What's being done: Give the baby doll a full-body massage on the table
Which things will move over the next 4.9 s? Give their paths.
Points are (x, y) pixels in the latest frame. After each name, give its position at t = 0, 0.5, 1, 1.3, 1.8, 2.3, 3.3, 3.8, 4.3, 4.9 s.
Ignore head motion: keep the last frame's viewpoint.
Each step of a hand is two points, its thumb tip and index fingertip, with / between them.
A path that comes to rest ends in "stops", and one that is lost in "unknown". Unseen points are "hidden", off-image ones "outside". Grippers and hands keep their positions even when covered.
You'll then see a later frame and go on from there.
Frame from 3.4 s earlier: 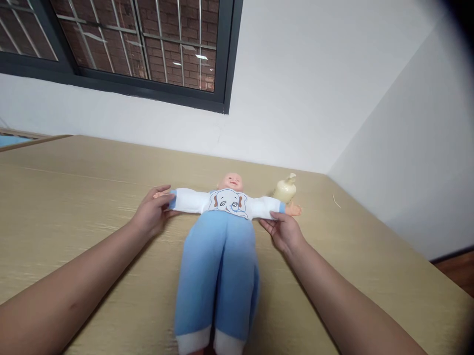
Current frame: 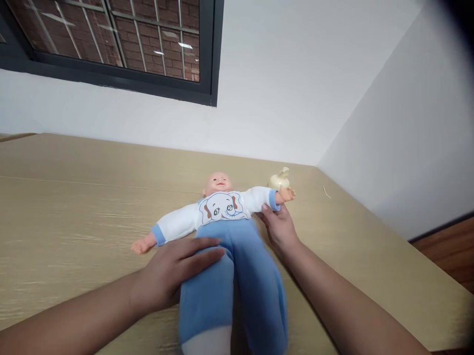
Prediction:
left hand: (204, 277)/(223, 254) (208, 263)/(226, 249) (206, 283)/(224, 253) (211, 284)/(231, 270) (221, 293)/(241, 291) (209, 283)/(221, 249) (204, 285)/(226, 258) (207, 286)/(233, 279) (210, 284)/(232, 267) (216, 250)/(229, 239)
right hand: (264, 204)/(266, 192) (246, 227)/(241, 205) (264, 202)/(263, 196) (269, 199)/(264, 199) (266, 202)/(263, 201) (266, 206)/(272, 196) (265, 204)/(265, 197) (267, 202)/(263, 200) unknown

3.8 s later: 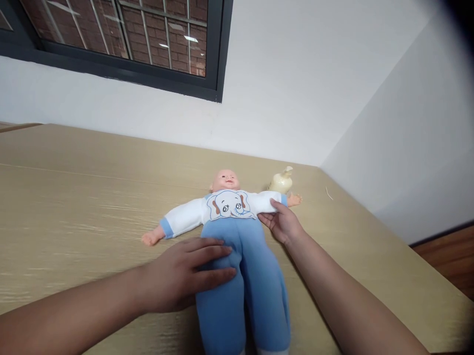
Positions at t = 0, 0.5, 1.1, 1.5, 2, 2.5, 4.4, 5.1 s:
left hand: (208, 279)/(234, 274) (211, 277)/(234, 262) (218, 245)/(231, 234) (210, 270)/(226, 240) (215, 282)/(235, 265) (213, 273)/(234, 253) (209, 268)/(227, 245) (211, 269)/(230, 251)

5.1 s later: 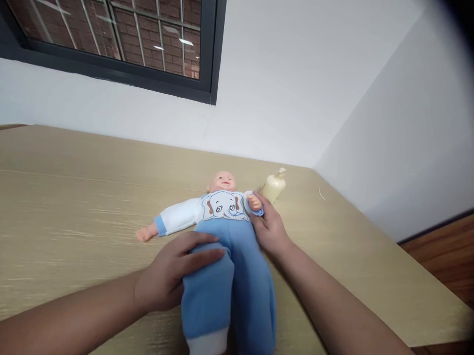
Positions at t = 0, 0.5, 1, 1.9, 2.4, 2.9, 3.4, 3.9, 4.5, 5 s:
baby doll in blue and white outfit: (225, 234) (226, 233) (226, 234) (224, 236) (220, 231) (219, 229) (211, 228) (211, 230) (212, 223) (202, 227)
left hand: (204, 272)/(223, 254) (210, 282)/(227, 279) (205, 272)/(219, 246) (202, 280)/(220, 253) (202, 274)/(225, 258) (184, 276)/(217, 254) (195, 243)/(203, 233) (196, 231)/(201, 233) (187, 224)/(184, 212) (176, 202)/(174, 195)
right hand: (255, 214)/(253, 194) (270, 199)/(267, 197) (264, 203)/(271, 191) (255, 209)/(258, 197) (256, 206)/(251, 216) (247, 251)/(240, 212) (236, 269)/(212, 237) (226, 290)/(203, 259) (230, 272)/(217, 247) (228, 299)/(216, 268)

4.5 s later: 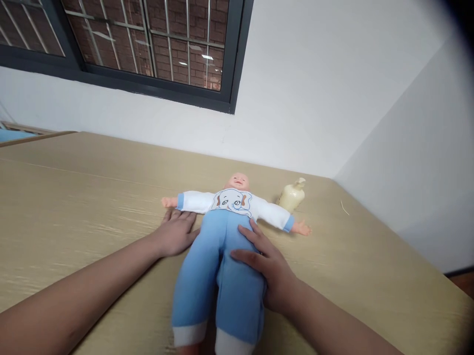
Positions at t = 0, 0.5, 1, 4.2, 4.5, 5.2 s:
baby doll in blue and white outfit: (228, 230) (217, 233) (217, 236) (214, 244) stops
left hand: (202, 229)/(200, 216) (195, 206)/(192, 199) (199, 209)/(195, 202) (201, 220)/(194, 218) (203, 224)/(205, 215) (202, 220)/(196, 215)
right hand: (244, 283)/(232, 256) (242, 313)/(230, 277) (243, 281)/(238, 250) (233, 308)/(215, 283) unknown

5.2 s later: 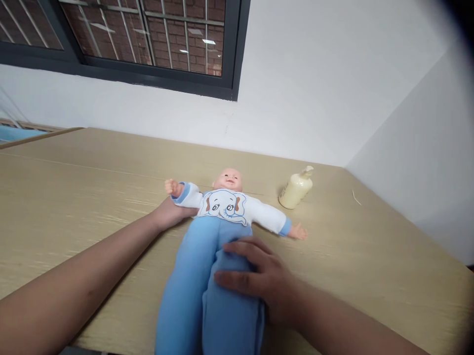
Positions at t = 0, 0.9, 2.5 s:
right hand: (238, 295)/(217, 278) (243, 261)/(234, 232) (235, 302)/(220, 280)

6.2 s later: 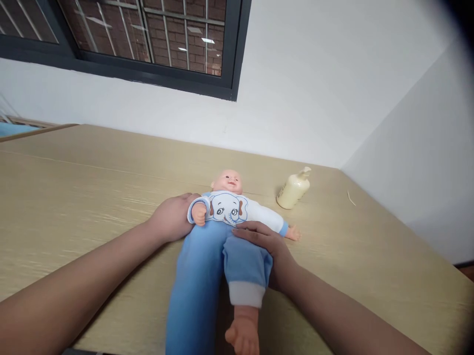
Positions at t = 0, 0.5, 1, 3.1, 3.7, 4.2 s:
baby doll in blue and white outfit: (218, 237) (218, 233) (215, 229) (210, 246) (223, 234) (224, 231)
right hand: (239, 243)/(232, 231) (246, 287)/(228, 248) (246, 318)/(219, 254) (248, 241)/(236, 227) (247, 227)/(253, 240) (249, 228)/(255, 243)

